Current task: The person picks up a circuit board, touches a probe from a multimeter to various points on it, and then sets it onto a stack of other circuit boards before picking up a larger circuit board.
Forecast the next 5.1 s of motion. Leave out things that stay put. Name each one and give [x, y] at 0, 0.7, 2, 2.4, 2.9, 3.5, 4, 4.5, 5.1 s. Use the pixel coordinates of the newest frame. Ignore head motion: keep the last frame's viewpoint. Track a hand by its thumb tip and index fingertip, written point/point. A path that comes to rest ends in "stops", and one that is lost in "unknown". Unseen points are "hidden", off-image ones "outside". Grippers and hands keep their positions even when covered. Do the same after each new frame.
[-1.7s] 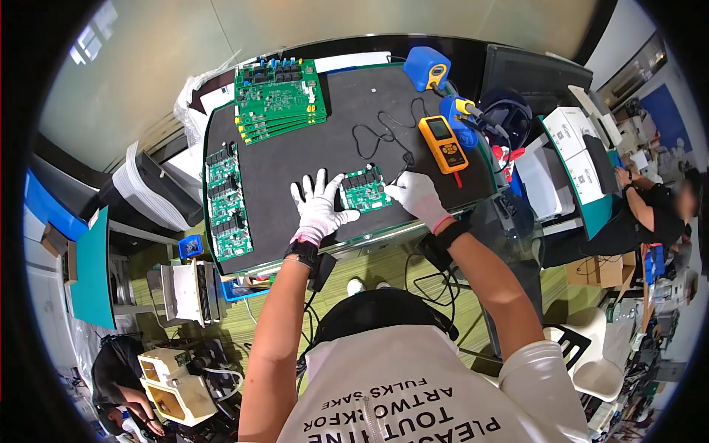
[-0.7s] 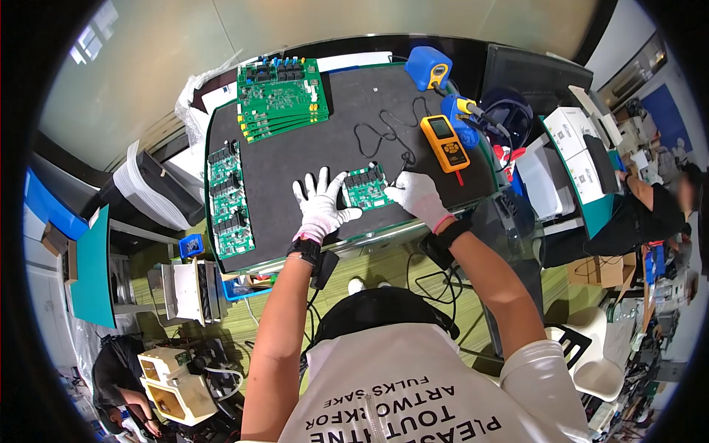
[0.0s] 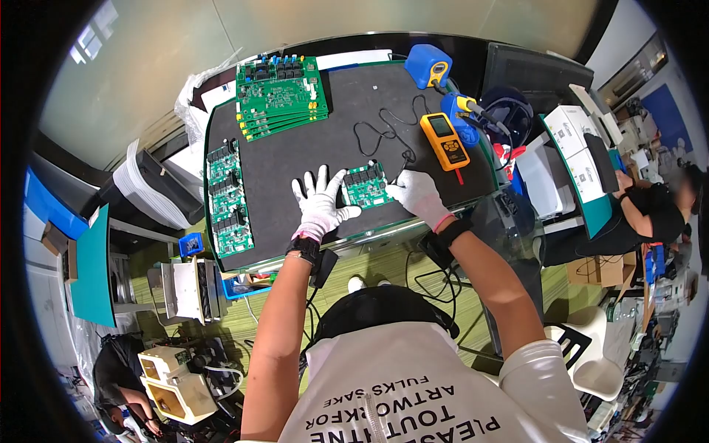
small green circuit board: [366, 186] [366, 186] [367, 184] [364, 163] [362, 172] [359, 175] stops
black wired probe: [398, 177] [396, 178] [403, 168] [395, 151] [390, 163] [387, 171] [389, 178] stops
right hand: [386, 189]/[398, 189] [385, 191]/[399, 192] [392, 176]/[393, 178] [387, 156]/[386, 155] [384, 167]/[381, 161] [379, 178]/[378, 169] stops

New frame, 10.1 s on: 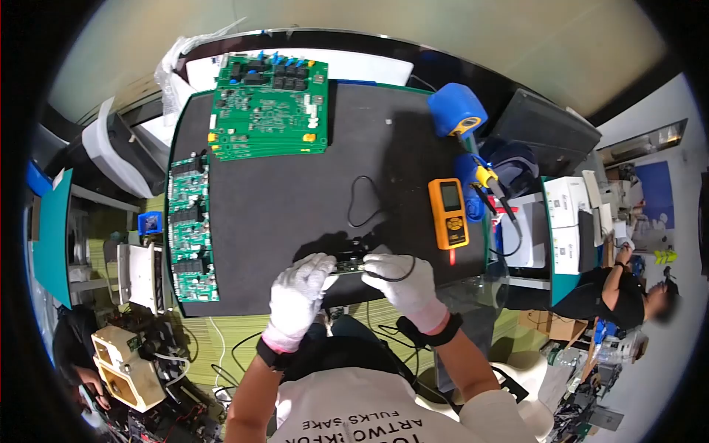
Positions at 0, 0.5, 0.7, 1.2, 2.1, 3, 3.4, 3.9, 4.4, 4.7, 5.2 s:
small green circuit board: [349, 264] [348, 265] [348, 264] [347, 264] [346, 265] [347, 263] [347, 264] [347, 264] [346, 263] [344, 267] [351, 280]
black wired probe: [376, 275] [378, 276] [377, 275] [378, 276] [374, 278] [374, 274] [375, 275] [375, 276] [375, 275] [374, 278] [392, 284]
right hand: [369, 278]/[365, 272] [362, 278]/[363, 269] [366, 278]/[368, 268] [364, 279]/[366, 269] [362, 280]/[365, 271] [363, 277]/[367, 267] [363, 278]/[367, 268] [364, 277]/[367, 268] [365, 276]/[367, 267] [365, 281]/[366, 271] [380, 289]/[379, 280]

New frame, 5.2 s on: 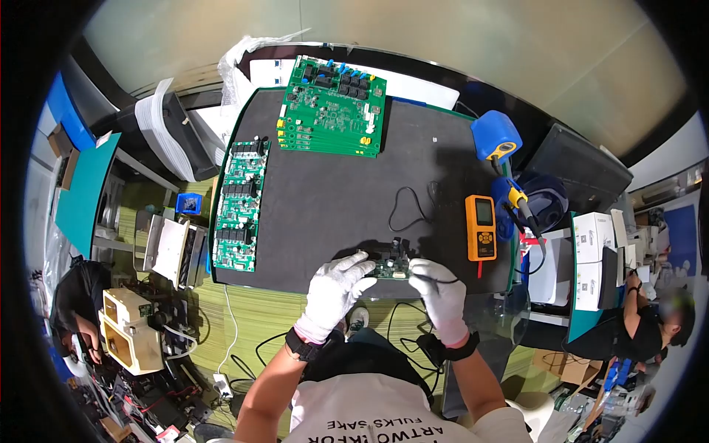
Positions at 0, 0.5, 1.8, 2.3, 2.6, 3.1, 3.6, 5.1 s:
black wired probe: [423, 277] [451, 271] [388, 262] [388, 270] stops
left hand: [373, 282]/[370, 266] [373, 299]/[373, 285] [359, 290]/[369, 242] unknown
right hand: [412, 280]/[412, 272] [440, 273]/[443, 263] [381, 280]/[373, 272] [376, 284]/[375, 276] stops

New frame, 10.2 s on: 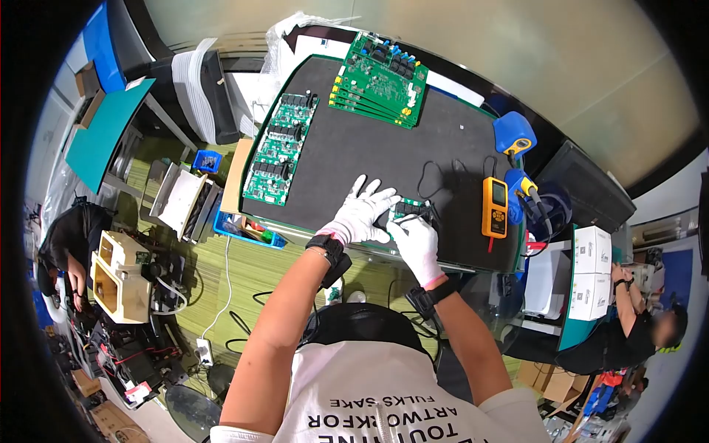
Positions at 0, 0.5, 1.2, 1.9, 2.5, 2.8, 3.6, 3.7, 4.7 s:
black wired probe: [405, 220] [404, 227] [400, 235] stops

